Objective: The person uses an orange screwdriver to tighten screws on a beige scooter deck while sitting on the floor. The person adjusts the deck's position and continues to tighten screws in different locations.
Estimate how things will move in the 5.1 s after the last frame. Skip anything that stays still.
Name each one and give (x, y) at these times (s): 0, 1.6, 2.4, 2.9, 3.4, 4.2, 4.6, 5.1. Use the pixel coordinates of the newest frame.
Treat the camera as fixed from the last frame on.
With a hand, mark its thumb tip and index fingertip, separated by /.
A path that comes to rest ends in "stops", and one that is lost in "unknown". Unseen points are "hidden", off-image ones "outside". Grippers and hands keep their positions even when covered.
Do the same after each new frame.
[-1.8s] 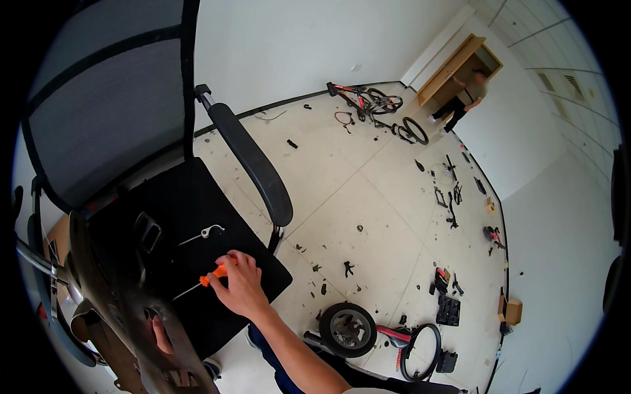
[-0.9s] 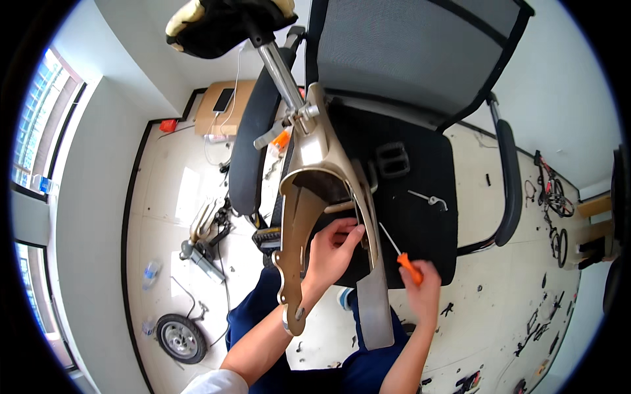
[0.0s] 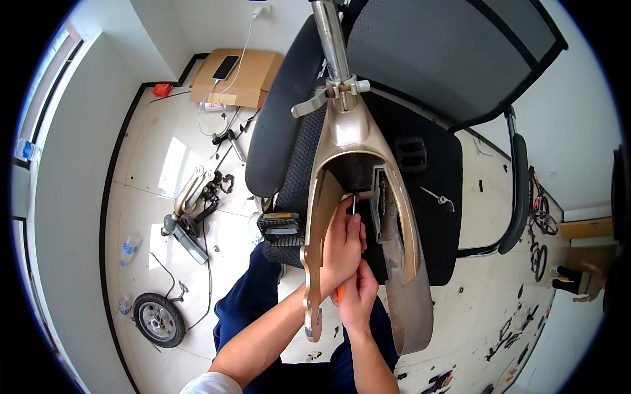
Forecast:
orange-handled screwdriver: (341, 290) (338, 281) (366, 254) (356, 251) (358, 257) (363, 267) (363, 264) (367, 260)
left hand: (357, 217)/(358, 200) (355, 210)/(363, 210) (364, 209)/(375, 214) (365, 195)/(376, 197) (310, 218)/(321, 213) (364, 203)/(374, 201) stops
right hand: (350, 262)/(339, 267) (347, 258)/(331, 253) (366, 285)/(354, 278) (362, 267)/(337, 283) (323, 266)/(325, 247) (356, 270)/(354, 260) (358, 269)/(353, 261) (361, 270)/(356, 262)

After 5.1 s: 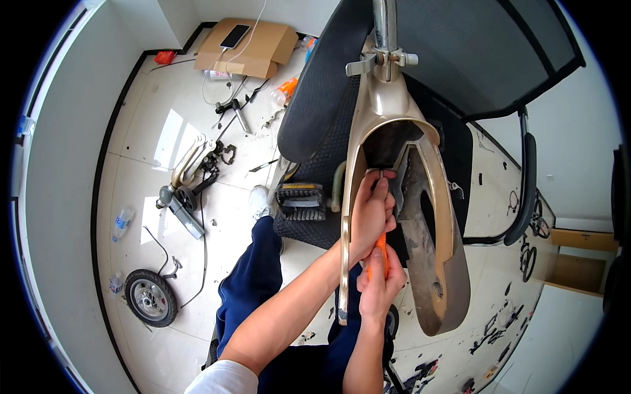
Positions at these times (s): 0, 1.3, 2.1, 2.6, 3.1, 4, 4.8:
orange-handled screwdriver: (382, 240) (376, 225) (374, 227) (375, 237) (370, 232) (363, 257) (389, 225)
left hand: (384, 180)/(393, 178) (377, 176)/(388, 181) (378, 182)/(389, 180) (384, 200)/(374, 181) (371, 186)/(385, 184) (376, 188)/(380, 205) (398, 234)/(387, 188)
right hand: (376, 250)/(369, 242) (365, 245)/(374, 232) (365, 245)/(354, 240) (367, 260)/(359, 245) (364, 255)/(354, 236) (366, 230)/(353, 224) (396, 251)/(377, 233)

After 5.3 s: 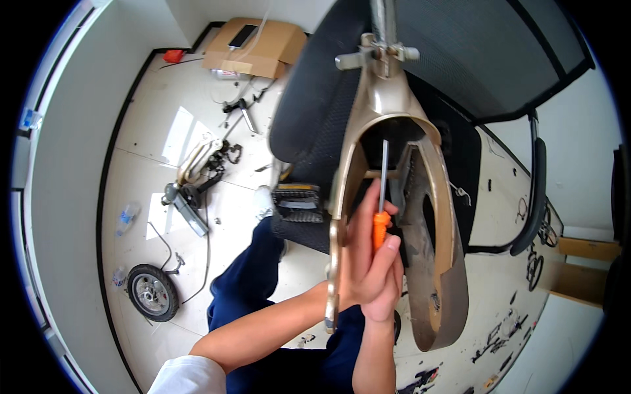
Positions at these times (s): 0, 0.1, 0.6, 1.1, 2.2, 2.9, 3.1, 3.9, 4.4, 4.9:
orange-handled screwdriver: (381, 219) (385, 218) (350, 239) (364, 250) (360, 271) outside hidden (385, 198) stops
left hand: (394, 240)/(377, 183) (394, 237)/(381, 185) (318, 300)/(303, 268) (291, 379)/(294, 369) (259, 325)/(209, 281) (225, 308)/(187, 274) (240, 331)/(224, 297) (245, 360)/(260, 342) stops
right hand: (391, 249)/(373, 224) (394, 245)/(376, 219) (341, 241)/(342, 245) (358, 250)/(360, 253) (354, 280)/(344, 281) unknown

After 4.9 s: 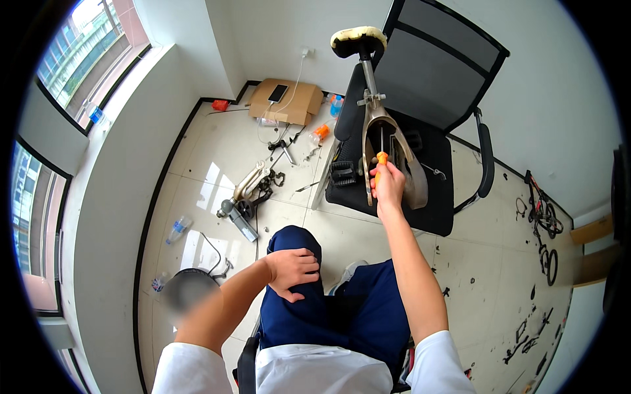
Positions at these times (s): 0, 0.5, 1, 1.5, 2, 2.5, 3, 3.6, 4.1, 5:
orange-handled screwdriver: (382, 158) (382, 157) (383, 159) (387, 157) (386, 139) (382, 135) (382, 135) (386, 126) (379, 135) (379, 145)
right hand: (379, 164)/(373, 166) (378, 164)/(373, 167) (379, 166)/(374, 168) (383, 164)/(381, 164) (386, 140)/(384, 139) (379, 153)/(380, 148) (379, 143)/(382, 146) (385, 121)/(385, 122) (379, 131)/(378, 132) (378, 146)/(375, 155)

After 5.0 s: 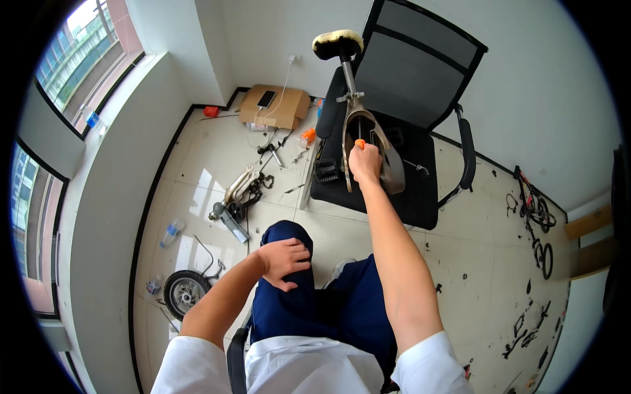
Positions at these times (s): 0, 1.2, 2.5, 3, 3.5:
orange-handled screwdriver: (360, 143) (362, 250) (369, 252) (417, 219) (410, 187)
left hand: (295, 287)/(307, 268) (300, 274)/(309, 254) (314, 280)/(312, 257) (319, 280)/(315, 259) (325, 284)/(323, 264)
right hand: (359, 144)/(356, 153) (360, 261)/(363, 255) (368, 264)/(372, 256) (414, 227)/(419, 221) (409, 191)/(414, 185)

